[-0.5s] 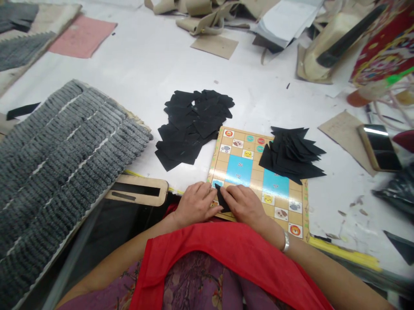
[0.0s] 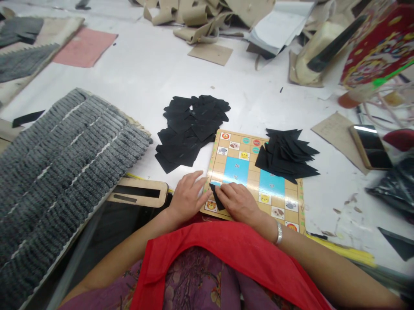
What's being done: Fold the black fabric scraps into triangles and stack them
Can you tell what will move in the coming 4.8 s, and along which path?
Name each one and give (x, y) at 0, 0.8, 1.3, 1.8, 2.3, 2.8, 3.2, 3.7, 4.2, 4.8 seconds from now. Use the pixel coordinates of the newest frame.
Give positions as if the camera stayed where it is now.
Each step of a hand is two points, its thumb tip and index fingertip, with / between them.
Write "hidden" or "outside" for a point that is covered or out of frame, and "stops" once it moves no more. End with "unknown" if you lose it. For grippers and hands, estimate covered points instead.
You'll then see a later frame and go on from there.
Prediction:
black fabric scrap: (218, 197) (222, 198) (227, 200) (224, 196) (223, 196) (221, 193) (252, 171) (257, 163) stops
black fabric scrap: hidden hidden hidden hidden hidden hidden hidden (168, 151) (225, 198) (221, 198)
left hand: (211, 192)/(209, 180) (217, 200)/(219, 189) (228, 213)/(225, 194) (237, 219)/(237, 196) (237, 220)/(238, 197) (239, 226)/(238, 197) (205, 177)/(206, 168) (187, 162)/(191, 160) (215, 207)/(220, 198) (213, 207)/(215, 195)
right hand: (220, 196)/(217, 190) (237, 202)/(229, 194) (248, 208)/(239, 199) (249, 211)/(241, 201) (252, 212)/(243, 201) (253, 212)/(243, 199) (281, 191)/(269, 178) (249, 187)/(242, 182) (230, 193)/(235, 191) (220, 190)/(220, 189)

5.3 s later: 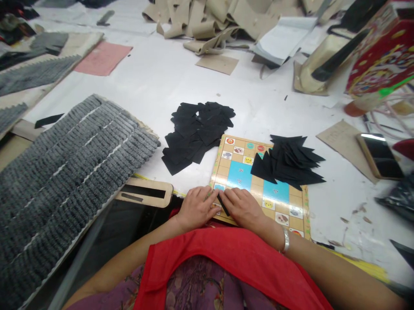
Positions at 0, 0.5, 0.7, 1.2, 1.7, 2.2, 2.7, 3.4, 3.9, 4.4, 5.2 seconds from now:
black fabric scrap: (223, 204) (219, 201) (219, 200) (218, 199) (219, 196) (217, 198) (219, 198) (225, 200) (230, 201) (230, 200) (227, 196)
left hand: (219, 207)/(217, 190) (213, 199)/(215, 195) (211, 200)/(213, 196) (212, 199)/(214, 195) (212, 203)/(213, 194) (210, 197)/(211, 187) (211, 200)/(210, 183) (221, 204)/(222, 189) (230, 216)/(229, 194) (240, 224)/(237, 198) (243, 227)/(243, 200)
right hand: (225, 201)/(221, 194) (220, 197)/(215, 190) (227, 200)/(220, 192) (219, 194)/(219, 187) (215, 182)/(217, 185) (218, 193)/(213, 186) (226, 197)/(220, 189) (239, 204)/(230, 196) (249, 209)/(239, 200) (253, 213)/(243, 203) (254, 217)/(245, 204)

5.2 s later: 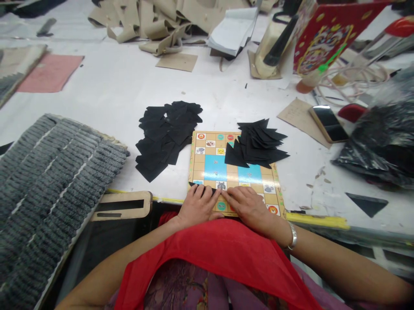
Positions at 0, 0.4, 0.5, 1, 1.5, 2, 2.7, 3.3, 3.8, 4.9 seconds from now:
black fabric scrap: (206, 190) (207, 191) (209, 191) (233, 156) stops
black fabric scrap: (149, 169) (149, 169) (149, 169) (149, 168) (209, 193) (208, 196) (204, 199) (205, 198) (209, 198) (211, 193)
left hand: (223, 216)/(219, 190) (225, 220)/(216, 190) (225, 221)/(216, 191) (152, 176)/(154, 178) (203, 206)/(204, 199) (199, 208)/(198, 194) (198, 206)/(197, 191) (196, 201)/(198, 194) (208, 207)/(204, 189) (224, 216)/(222, 193)
right hand: (232, 203)/(222, 193) (228, 203)/(220, 193) (227, 203)/(218, 194) (240, 180)/(236, 170) (215, 190)/(213, 182) (205, 189)/(215, 189) (205, 196)/(200, 190) (209, 196)/(202, 190) (223, 199)/(213, 193) (236, 204)/(225, 196)

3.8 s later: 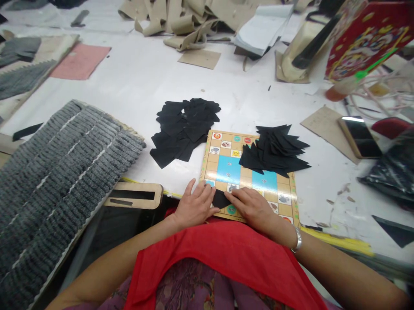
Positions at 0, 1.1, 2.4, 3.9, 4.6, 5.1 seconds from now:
black fabric scrap: (220, 199) (220, 194) (259, 155) stops
black fabric scrap: (162, 157) (162, 157) (165, 148) (221, 198) (215, 198) (214, 199)
left hand: (219, 209)/(216, 189) (234, 220)/(234, 196) (165, 159)/(165, 161) (211, 205)/(214, 193) (211, 203)/(210, 189) (207, 197)/(208, 186)
right hand: (235, 203)/(225, 195) (248, 210)/(238, 200) (243, 193)/(237, 184) (221, 191)/(223, 191) (219, 197)/(213, 190) (215, 196)/(212, 192)

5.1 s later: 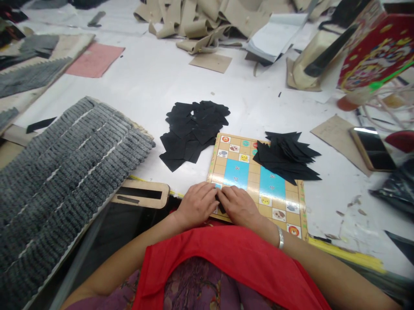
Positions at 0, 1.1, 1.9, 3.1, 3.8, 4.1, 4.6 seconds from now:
black fabric scrap: (221, 203) (231, 203) (228, 198) (227, 197) (262, 171) stops
black fabric scrap: hidden hidden hidden hidden (173, 149) (173, 149) (206, 161)
left hand: (214, 201)/(215, 190) (232, 219)/(229, 197) (241, 224)/(241, 201) (244, 226)/(239, 199) (177, 158)/(177, 161) (180, 159)/(178, 153) (204, 181)/(205, 181)
right hand: (222, 201)/(219, 196) (250, 212)/(242, 202) (258, 212)/(249, 203) (257, 215)/(244, 203) (256, 197)/(250, 189) (243, 190)/(238, 185) (246, 179)/(233, 190)

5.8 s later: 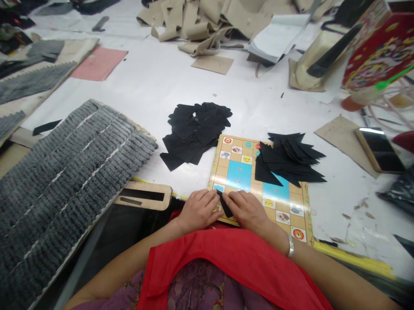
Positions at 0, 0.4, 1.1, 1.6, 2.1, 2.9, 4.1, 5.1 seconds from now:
black fabric scrap: (224, 204) (223, 204) (232, 206) (238, 208) (243, 209) (238, 205) (256, 185) (288, 169)
black fabric scrap: (171, 161) (171, 161) (171, 161) (171, 161) (171, 161) (171, 161) (173, 156) (240, 200)
left hand: (221, 212)/(220, 197) (218, 206)/(214, 187) (228, 214)/(228, 195) (237, 224)/(232, 198) (244, 229)/(238, 201) (248, 232)/(248, 207) (188, 164)/(188, 160) (231, 214)/(234, 212)
right hand: (229, 204)/(223, 196) (229, 203)/(224, 197) (246, 210)/(236, 202) (255, 218)/(247, 209) (257, 219)/(250, 212) (266, 218)/(258, 212) (272, 191)/(275, 179) (256, 192)/(249, 185)

